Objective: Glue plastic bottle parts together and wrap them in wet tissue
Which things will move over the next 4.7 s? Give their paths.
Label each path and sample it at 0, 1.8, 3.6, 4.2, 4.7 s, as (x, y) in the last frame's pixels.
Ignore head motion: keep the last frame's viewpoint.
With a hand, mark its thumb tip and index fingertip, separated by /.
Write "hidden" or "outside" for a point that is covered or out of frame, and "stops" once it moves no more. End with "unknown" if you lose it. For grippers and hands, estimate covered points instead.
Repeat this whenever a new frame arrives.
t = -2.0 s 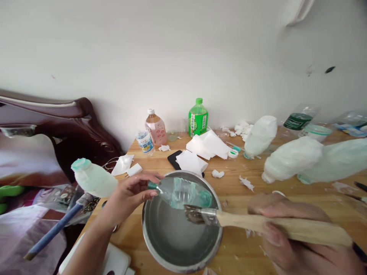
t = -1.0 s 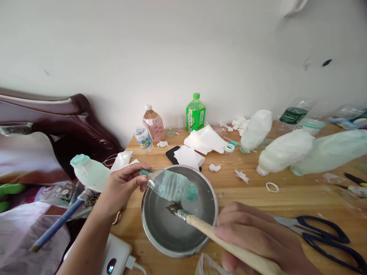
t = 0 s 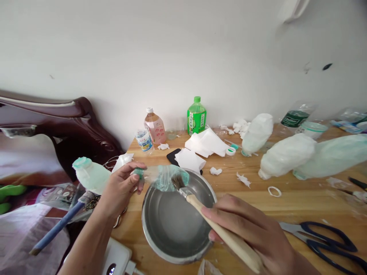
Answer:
clear green-tinted joined plastic bottle: (164, 178) (173, 171) (173, 181) (152, 163) (166, 173)
wooden-handled paintbrush: (213, 219) (193, 236) (207, 250) (222, 217) (226, 224)
left hand: (141, 173)/(144, 167) (151, 182)/(147, 171) (144, 175)/(144, 183) (136, 171)/(141, 166) (140, 168)/(136, 179)
right hand: (225, 231)/(204, 214) (204, 240)/(187, 228) (211, 246)/(199, 232) (227, 226)/(217, 217) unknown

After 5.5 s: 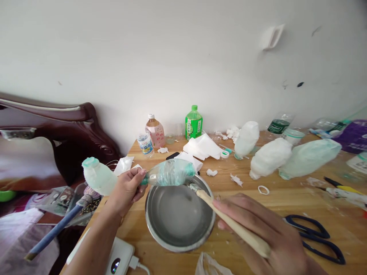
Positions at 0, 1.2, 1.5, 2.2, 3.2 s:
clear green-tinted joined plastic bottle: (170, 173) (174, 165) (175, 164) (184, 173) (173, 161)
wooden-handled paintbrush: (227, 216) (232, 186) (204, 201) (193, 194) (186, 211)
left hand: (147, 168)/(141, 183) (153, 175)/(151, 171) (155, 178)/(151, 169) (154, 190)/(166, 179) (149, 167)/(149, 185)
right hand: (237, 220)/(215, 207) (231, 195)/(221, 183) (207, 206)/(196, 191) (196, 195)/(176, 184) (191, 213)/(174, 203)

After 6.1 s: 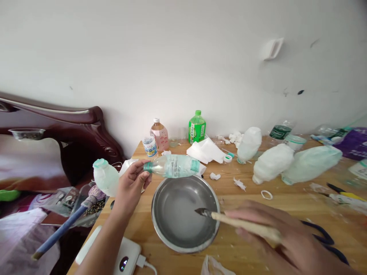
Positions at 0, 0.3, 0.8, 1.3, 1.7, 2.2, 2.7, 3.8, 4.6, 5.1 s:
clear green-tinted joined plastic bottle: (173, 166) (172, 164) (158, 151) (159, 153) (158, 153) (157, 152) (157, 153) (175, 166) (171, 162) (168, 164)
wooden-handled paintbrush: (238, 223) (217, 203) (208, 210) stops
white tissue sheet: (210, 150) (210, 150) (210, 150) (210, 144) (217, 112) (197, 130) (192, 150) (170, 134) (155, 156) (159, 170)
left hand: (151, 169)/(150, 163) (147, 168)/(147, 162) (140, 163)/(141, 165) (141, 163)/(141, 164) (140, 162)/(140, 164) (138, 163)/(139, 163) (139, 164)/(140, 163) (153, 172)/(151, 164) stops
right hand: (236, 227)/(222, 209) (221, 195)/(219, 193) (239, 160)/(227, 147) (208, 137)/(209, 135) (218, 101)/(219, 100) (199, 120)/(200, 118) (199, 146)/(200, 142) (172, 124)/(170, 127) (176, 146)/(168, 150) (181, 170)/(176, 171)

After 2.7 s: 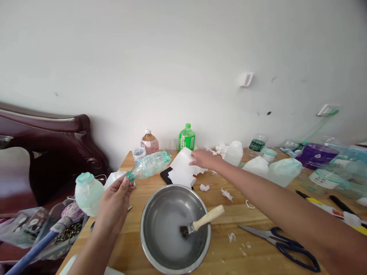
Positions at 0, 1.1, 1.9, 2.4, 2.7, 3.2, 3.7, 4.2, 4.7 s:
clear green-tinted joined plastic bottle: (150, 165) (167, 178) (164, 175) (161, 177) (162, 175) (159, 185) (159, 190) (159, 192) (158, 162)
white tissue sheet: (183, 162) (164, 148) (151, 169) (155, 183) (157, 184) (163, 188) (162, 191) (162, 193) (155, 164)
left hand: (130, 177)/(131, 176) (145, 186)/(143, 177) (145, 185)/(142, 177) (146, 185)/(142, 179) (145, 184)/(141, 180) (150, 193)/(147, 183) (154, 198)/(152, 188) (155, 200)/(153, 189) (140, 182)/(139, 183)
right hand: (190, 158)/(191, 154) (166, 137)/(164, 140) (170, 159)/(162, 163) (174, 183)/(169, 184) (175, 194)/(170, 193) (164, 196)/(149, 171) (160, 199)/(160, 182) (158, 201)/(159, 187) (166, 181)/(171, 175)

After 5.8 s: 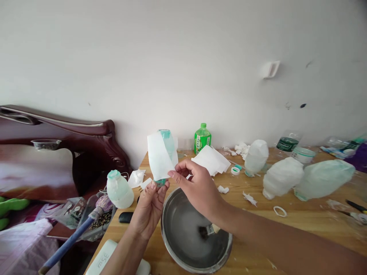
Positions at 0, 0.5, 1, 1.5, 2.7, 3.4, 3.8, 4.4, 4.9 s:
clear green-tinted joined plastic bottle: (163, 155) (160, 155) (163, 157) (162, 156) (162, 160) (166, 164) (178, 165) (180, 171) (181, 166)
white tissue sheet: (160, 157) (158, 159) (161, 160) (160, 159) (160, 162) (166, 168) (176, 169) (178, 173) (179, 168)
left hand: (159, 182)/(158, 182) (155, 181)/(156, 178) (155, 183)/(156, 181) (155, 181)/(156, 178) (165, 186)/(153, 191) (170, 187)/(153, 166) (174, 193)/(163, 168) (169, 198)/(168, 172) (171, 189)/(173, 183)
right hand: (170, 172)/(174, 176) (182, 162)/(187, 162) (178, 159)/(179, 163) (173, 166)/(174, 167) (171, 171)/(175, 170) (176, 175)/(177, 161) (177, 165)/(181, 151) (187, 161)/(185, 149) (183, 156)/(182, 152)

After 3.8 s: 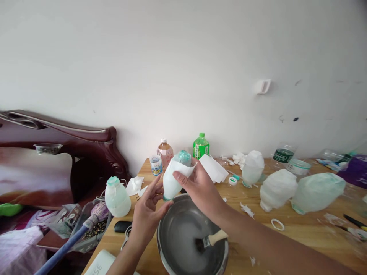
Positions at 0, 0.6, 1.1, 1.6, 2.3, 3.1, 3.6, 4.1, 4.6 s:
clear green-tinted joined plastic bottle: (176, 174) (177, 180) (179, 174) (157, 162) (160, 165) (161, 165) (162, 168) (162, 168) (168, 170)
white tissue sheet: (174, 177) (176, 182) (177, 177) (157, 163) (160, 165) (161, 166) (163, 168) (162, 168) (168, 170)
white tissue sheet: hidden hidden hidden (201, 172) (201, 172) (201, 172) (201, 172) (196, 151) (190, 128)
left hand: (172, 201)/(161, 176) (166, 206)/(167, 181) (168, 197)/(171, 192) (155, 184)/(154, 183) (152, 186)/(154, 184) (153, 188)/(154, 185) (152, 187)/(154, 186) (153, 187)/(155, 186) (158, 189)/(156, 190)
right hand: (175, 174)/(179, 161) (184, 170)/(183, 158) (180, 165)/(180, 161) (209, 159)/(204, 152) (208, 177)/(207, 175) (209, 173)/(209, 175) (213, 179)/(207, 176) unknown

